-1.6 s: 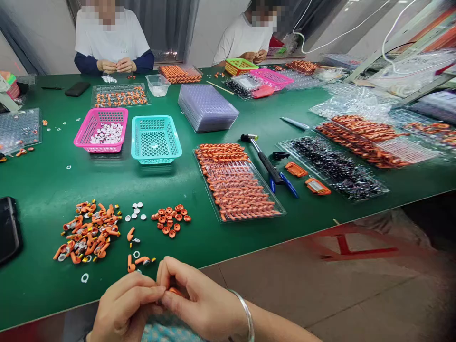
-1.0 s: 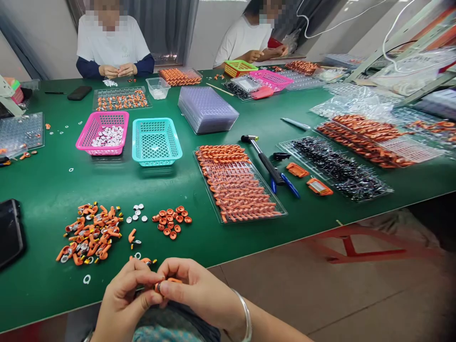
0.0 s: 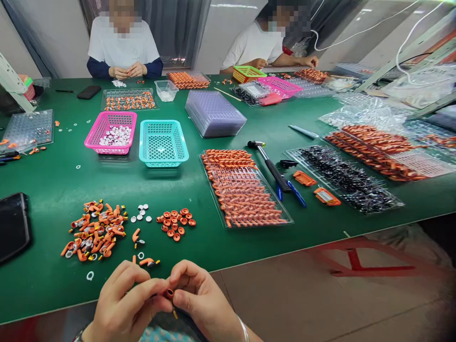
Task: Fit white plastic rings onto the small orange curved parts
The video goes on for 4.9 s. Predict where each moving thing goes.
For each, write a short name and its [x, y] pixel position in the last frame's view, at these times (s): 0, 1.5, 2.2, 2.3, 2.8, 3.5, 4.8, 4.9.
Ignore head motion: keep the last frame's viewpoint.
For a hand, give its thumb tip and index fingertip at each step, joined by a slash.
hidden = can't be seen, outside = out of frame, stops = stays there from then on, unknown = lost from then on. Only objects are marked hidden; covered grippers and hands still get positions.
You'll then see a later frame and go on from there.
orange curved earbud shell: [170, 296] [170, 298] [169, 297] [168, 297] [167, 296] [173, 302] [166, 288] [165, 289]
left hand: [163, 296]/[166, 285] [158, 299]/[172, 298] [152, 300]/[164, 295] [152, 301]/[164, 296] [159, 292]/[162, 281] [164, 298]/[160, 293] [156, 291]/[158, 291] [156, 293]/[158, 292]
right hand: [172, 300]/[173, 283] [166, 306]/[170, 291] [165, 306]/[170, 291] [165, 306]/[170, 291] [170, 302]/[170, 290] [170, 290]/[165, 295] [159, 294]/[162, 286] [157, 296]/[165, 292]

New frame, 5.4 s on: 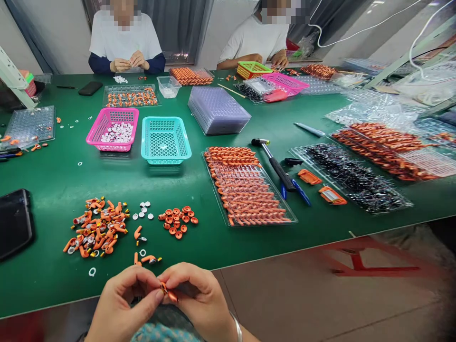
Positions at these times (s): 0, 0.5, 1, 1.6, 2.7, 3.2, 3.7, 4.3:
orange curved earbud shell: [170, 294] [165, 300] [163, 290] [163, 284] [160, 292] [161, 297] [162, 302] [162, 306]
left hand: [168, 289]/[162, 293] [164, 292]/[171, 281] [153, 285]/[164, 282] [154, 284]/[161, 279] [163, 297]/[162, 327] [163, 308]/[163, 326] [167, 308]/[165, 330] [165, 313]/[164, 339]
right hand: [159, 294]/[165, 293] [164, 291]/[163, 296] [162, 300]/[160, 288] [165, 290]/[162, 282] [167, 297]/[160, 298] [170, 302]/[163, 302] [170, 312]/[164, 303] [173, 320]/[167, 312]

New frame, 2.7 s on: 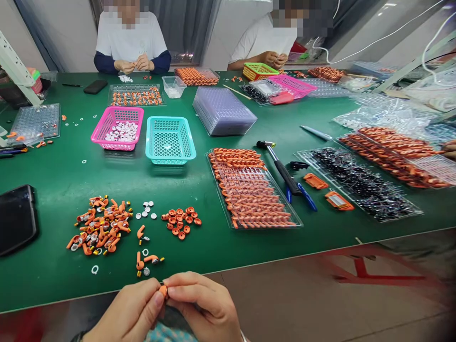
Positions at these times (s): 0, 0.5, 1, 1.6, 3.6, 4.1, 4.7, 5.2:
orange curved earbud shell: [163, 292] [164, 296] [165, 301] [166, 306] [169, 277] [219, 168] hidden hidden
orange curved earbud shell: [140, 232] [140, 232] [140, 232] [140, 232] [140, 232] [140, 232] [140, 232] [143, 246]
left hand: [167, 296]/[165, 327] [167, 307]/[166, 325] [171, 308]/[168, 330] [168, 313]/[167, 339] [171, 264]/[174, 301] [138, 260]/[139, 270] [130, 250]/[130, 255] [124, 248]/[127, 247]
right hand: [171, 297]/[164, 298] [174, 301]/[167, 301] [173, 312]/[168, 303] [177, 320]/[172, 312] [170, 284]/[169, 269] [221, 168]/[213, 169] [222, 155]/[220, 156] [140, 238]/[133, 244]

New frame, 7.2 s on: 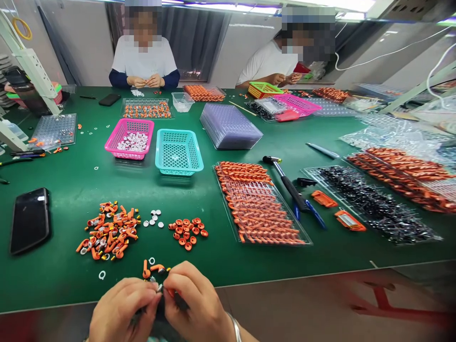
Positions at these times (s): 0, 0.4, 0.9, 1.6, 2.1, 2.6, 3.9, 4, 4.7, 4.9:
orange curved earbud shell: [161, 287] [168, 314] [182, 295] [197, 274] [200, 273] [191, 283] [182, 295] [182, 296] [217, 263] [217, 261]
small white plastic ring: [146, 223] [146, 223] [146, 223] [146, 223] [155, 246] [168, 278] [169, 298] [169, 298] [206, 261] [205, 259]
left hand: [152, 298]/[157, 299] [171, 322]/[163, 317] [162, 308]/[166, 336] [138, 241]/[143, 244] [147, 221]/[148, 230] [168, 283]/[174, 277] [168, 304]/[164, 295] [166, 305]/[162, 295] [184, 242]/[193, 245] [185, 231]/[190, 243]
right hand: [171, 286]/[165, 294] [177, 313]/[167, 313] [177, 326]/[169, 331] [194, 271]/[191, 277] [191, 267]/[191, 277] [176, 281]/[182, 287] [169, 299]/[171, 300] [167, 300]/[171, 301] [207, 259]/[208, 268] [207, 255]/[209, 265]

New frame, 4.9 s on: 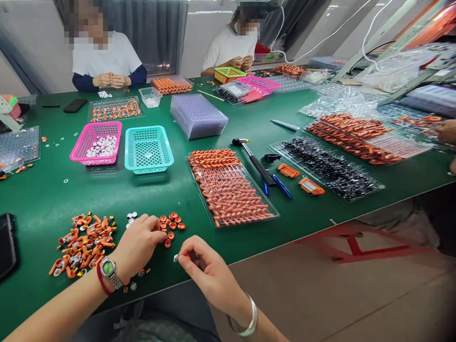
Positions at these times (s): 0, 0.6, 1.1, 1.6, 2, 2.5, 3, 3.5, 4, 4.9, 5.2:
orange curved earbud shell: [188, 257] [173, 276] [159, 291] [157, 294] [159, 298] [157, 294] [150, 301] [147, 305] [150, 323] [146, 332] [144, 337]
small white plastic ring: [176, 258] [160, 275] [143, 290] hidden hidden hidden hidden hidden hidden hidden hidden
round orange cap: hidden [151, 271] [141, 291] [142, 297] [146, 309] [145, 306] [145, 303] [146, 306] [153, 302] [150, 308] [148, 310]
left hand: [161, 233]/[167, 243] [151, 276]/[157, 265] [143, 291]/[147, 291] [143, 291]/[146, 295] [144, 305]/[150, 307] [157, 310]/[150, 305] [155, 310]/[148, 301] [148, 308]/[149, 296] [138, 309]/[148, 306] [134, 313]/[148, 312] [133, 313]/[142, 311]
right hand: [179, 254]/[183, 263] [164, 273]/[170, 283] [152, 288]/[155, 298] [150, 295]/[152, 305] [149, 307]/[151, 308] [143, 303]/[149, 305] [145, 302]/[148, 300] [147, 319]/[151, 293] [154, 311]/[155, 296] [150, 319]/[155, 305] [152, 318]/[153, 305]

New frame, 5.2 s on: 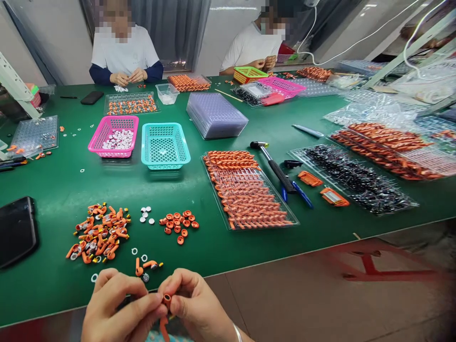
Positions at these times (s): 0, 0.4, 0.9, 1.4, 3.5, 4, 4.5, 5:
orange curved earbud shell: [164, 325] [162, 326] [166, 324] [167, 280] [168, 303] [168, 300] [167, 300] [166, 303]
round orange cap: [167, 299] [166, 298] [165, 295] [165, 294] [159, 291] [161, 291] [159, 291] [156, 295]
left hand: [153, 301]/[161, 300] [162, 308]/[173, 300] [160, 298]/[177, 301] [167, 298]/[166, 294] unknown
right hand: [172, 308]/[170, 295] [164, 326]/[169, 294] [163, 315]/[166, 306] [165, 283]/[166, 275] [158, 298]/[163, 292] [158, 298]/[161, 291] [158, 301]/[160, 295] [162, 298]/[156, 298]

